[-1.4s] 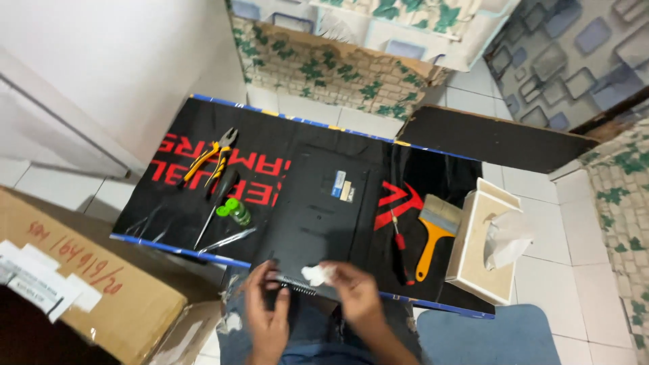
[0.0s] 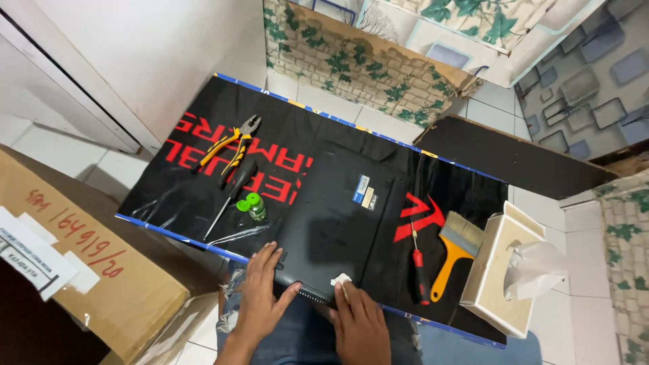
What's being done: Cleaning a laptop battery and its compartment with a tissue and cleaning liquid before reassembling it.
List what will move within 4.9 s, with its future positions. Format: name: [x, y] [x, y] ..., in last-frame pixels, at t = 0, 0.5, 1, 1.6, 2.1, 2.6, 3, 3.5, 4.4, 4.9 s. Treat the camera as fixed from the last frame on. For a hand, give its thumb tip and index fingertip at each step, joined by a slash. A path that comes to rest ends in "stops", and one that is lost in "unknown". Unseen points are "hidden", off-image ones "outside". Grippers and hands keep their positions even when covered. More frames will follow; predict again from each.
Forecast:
crumpled white tissue: [342, 281] [368, 228] [380, 197] [351, 234] [351, 252] [390, 186] [389, 193] [393, 189] [343, 171] [318, 163]
left hand: [298, 282]/[282, 250] [298, 285]/[281, 251] [297, 285]/[279, 251] [301, 290]/[291, 261] [358, 291]/[357, 256] [397, 215]/[394, 189] [393, 224]/[393, 198] [397, 218]/[398, 194] [324, 161]/[342, 144] [310, 177]/[318, 158]
right hand: [331, 312]/[337, 285] [349, 253]/[365, 230] [360, 216]/[373, 200] [334, 262]/[346, 233] [380, 277]/[379, 253] [376, 274]/[385, 255] stops

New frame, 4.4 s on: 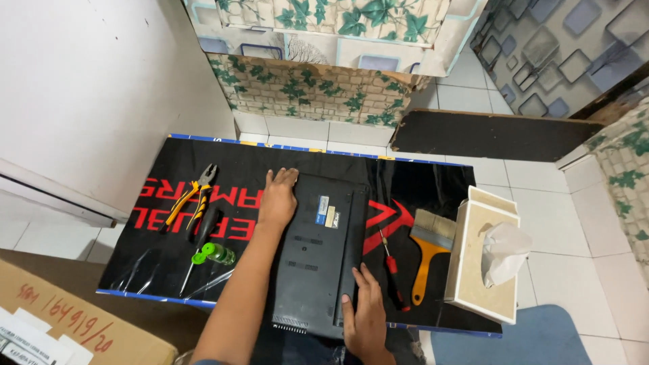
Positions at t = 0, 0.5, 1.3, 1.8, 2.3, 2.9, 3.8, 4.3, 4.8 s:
crumpled white tissue: [298, 197] [274, 194] hidden hidden [275, 242] [272, 226] [278, 270] [283, 299] [294, 321]
left hand: [282, 191]/[296, 170] [269, 210]/[274, 190] [285, 245]/[276, 223] [283, 237]/[268, 219] [284, 251]/[270, 231] [286, 231]/[267, 215] [319, 229]/[299, 206] [295, 311]/[280, 281] [306, 339]/[290, 305]

